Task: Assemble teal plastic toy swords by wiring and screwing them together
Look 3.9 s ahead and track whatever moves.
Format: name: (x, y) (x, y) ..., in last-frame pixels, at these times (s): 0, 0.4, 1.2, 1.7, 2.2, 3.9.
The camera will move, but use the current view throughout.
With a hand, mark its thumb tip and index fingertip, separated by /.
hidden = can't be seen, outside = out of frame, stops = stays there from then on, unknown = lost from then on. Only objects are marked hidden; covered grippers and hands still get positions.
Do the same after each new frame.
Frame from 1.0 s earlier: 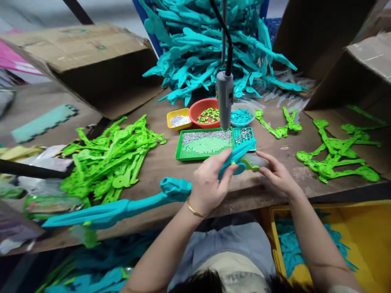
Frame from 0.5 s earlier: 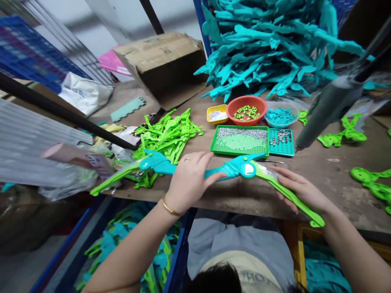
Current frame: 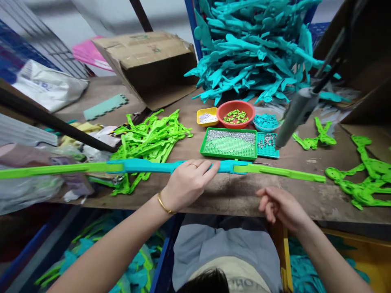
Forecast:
teal toy with green folding blades: (174, 168) (204, 169) (253, 168) (263, 176) (255, 173) (130, 200)
left hand: (210, 172)/(220, 164) (232, 176)/(241, 169) (167, 164)/(158, 155) (179, 179)/(177, 169) (178, 178)/(177, 175) (129, 208)/(122, 194)
right hand: (269, 188)/(260, 193) (254, 179)/(251, 167) (297, 179)/(291, 165) (188, 180)/(190, 176) (179, 179)/(181, 176) (196, 108)/(200, 112)

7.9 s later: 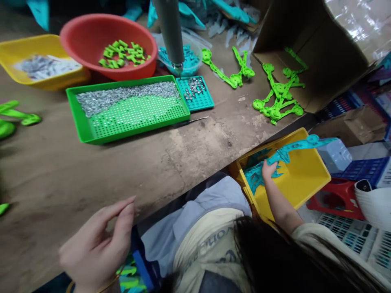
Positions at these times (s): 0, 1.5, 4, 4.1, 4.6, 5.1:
teal plastic toy half shell: (281, 155) (286, 179) (272, 189) (272, 188) (285, 181) (179, 169)
left hand: (130, 209)/(131, 195) (265, 195)/(264, 181) (258, 193)/(261, 190) (258, 193)/(261, 191) (242, 193)/(239, 201) unknown
right hand: (267, 159)/(271, 159) (271, 175)/(267, 176) unknown

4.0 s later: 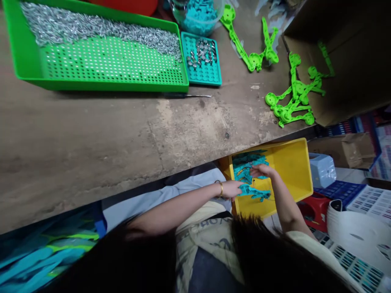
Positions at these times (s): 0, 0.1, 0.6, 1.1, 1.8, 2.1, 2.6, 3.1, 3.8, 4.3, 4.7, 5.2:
teal plastic toy half shell: (257, 193) (257, 192) (277, 193) (151, 155) hidden outside outside outside outside outside outside outside
thin red and blue wire with switch: hidden hidden hidden hidden (133, 163) (135, 136) (141, 124) (143, 119) (140, 121) (142, 122) (142, 120) (127, 118)
left hand: (241, 194)/(245, 191) (242, 194)/(246, 192) (227, 194)/(221, 201) unknown

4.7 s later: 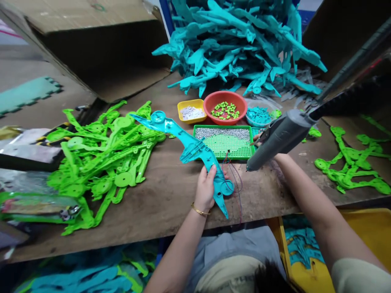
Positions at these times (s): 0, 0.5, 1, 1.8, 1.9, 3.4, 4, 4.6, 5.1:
teal plastic toy half shell: (193, 148) (182, 151) (184, 151) (185, 153) (185, 152) (191, 196) (185, 200) (157, 221) (207, 216)
thin red and blue wire with switch: (236, 177) (233, 176) (233, 175) hidden hidden (246, 193) (242, 195) (230, 197) (230, 197)
thin red and blue wire: hidden hidden hidden hidden hidden hidden hidden (225, 232) (298, 190)
left hand: (218, 165)/(216, 165) (209, 163)/(210, 164) (210, 163)/(212, 164) (202, 165)/(211, 162) (202, 165)/(212, 164) (216, 207)/(219, 204) (210, 215)/(209, 209) (184, 235)/(184, 231) (234, 227)/(232, 226)

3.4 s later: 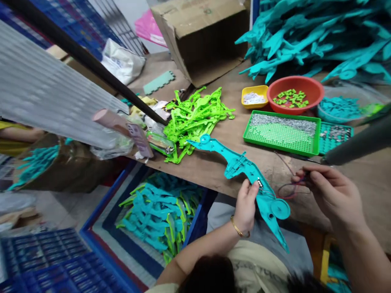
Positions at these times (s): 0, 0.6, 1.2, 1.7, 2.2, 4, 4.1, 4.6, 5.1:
teal plastic toy half shell: (237, 164) (233, 164) (212, 170) (246, 186) (248, 187) (267, 177) stops
thin red and blue wire with switch: (292, 184) (286, 183) (270, 184) (270, 184) (294, 188) (311, 173) (314, 172) (309, 170) (312, 168)
thin red and blue wire: hidden hidden (255, 210) (376, 209) (374, 190) stops
left hand: (257, 181)/(259, 181) (251, 184)/(249, 182) (226, 189)/(226, 188) (269, 206)/(266, 206) (275, 213)/(270, 211) (265, 188)/(261, 174) (270, 186)/(268, 174) (264, 175)/(269, 184) (253, 171)/(253, 165)
right hand: (309, 173)/(304, 167) (292, 174)/(286, 168) (263, 227)/(258, 228) outside (300, 173)/(302, 174) (321, 181)/(316, 175) (292, 179)/(289, 181) (267, 190)/(267, 188) (290, 179)/(290, 180)

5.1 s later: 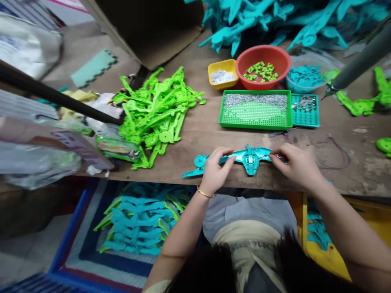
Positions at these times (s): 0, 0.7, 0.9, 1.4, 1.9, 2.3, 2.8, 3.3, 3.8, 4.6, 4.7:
thin red and blue wire with switch: (290, 142) (292, 144) (291, 144) (292, 145) (292, 145) (292, 146) (292, 145) (290, 144) (290, 144) (251, 149) (252, 150)
left hand: (236, 157)/(235, 152) (240, 160)/(242, 160) (240, 160)/(242, 160) (240, 160)/(242, 159) (242, 161)/(243, 160) (245, 160)/(246, 162) (244, 157)/(243, 160) (231, 150)/(233, 151) (231, 147)/(232, 150) (220, 140)/(220, 144) (211, 139)/(210, 143)
right hand: (272, 157)/(272, 158) (265, 155)/(268, 160) (262, 157)/(266, 162) (265, 156)/(267, 160) (260, 155)/(261, 156) (260, 156)/(260, 157) (258, 161)/(256, 158) (261, 165)/(253, 161) (262, 163)/(256, 160) (262, 150)/(257, 149) (279, 150)/(273, 139)

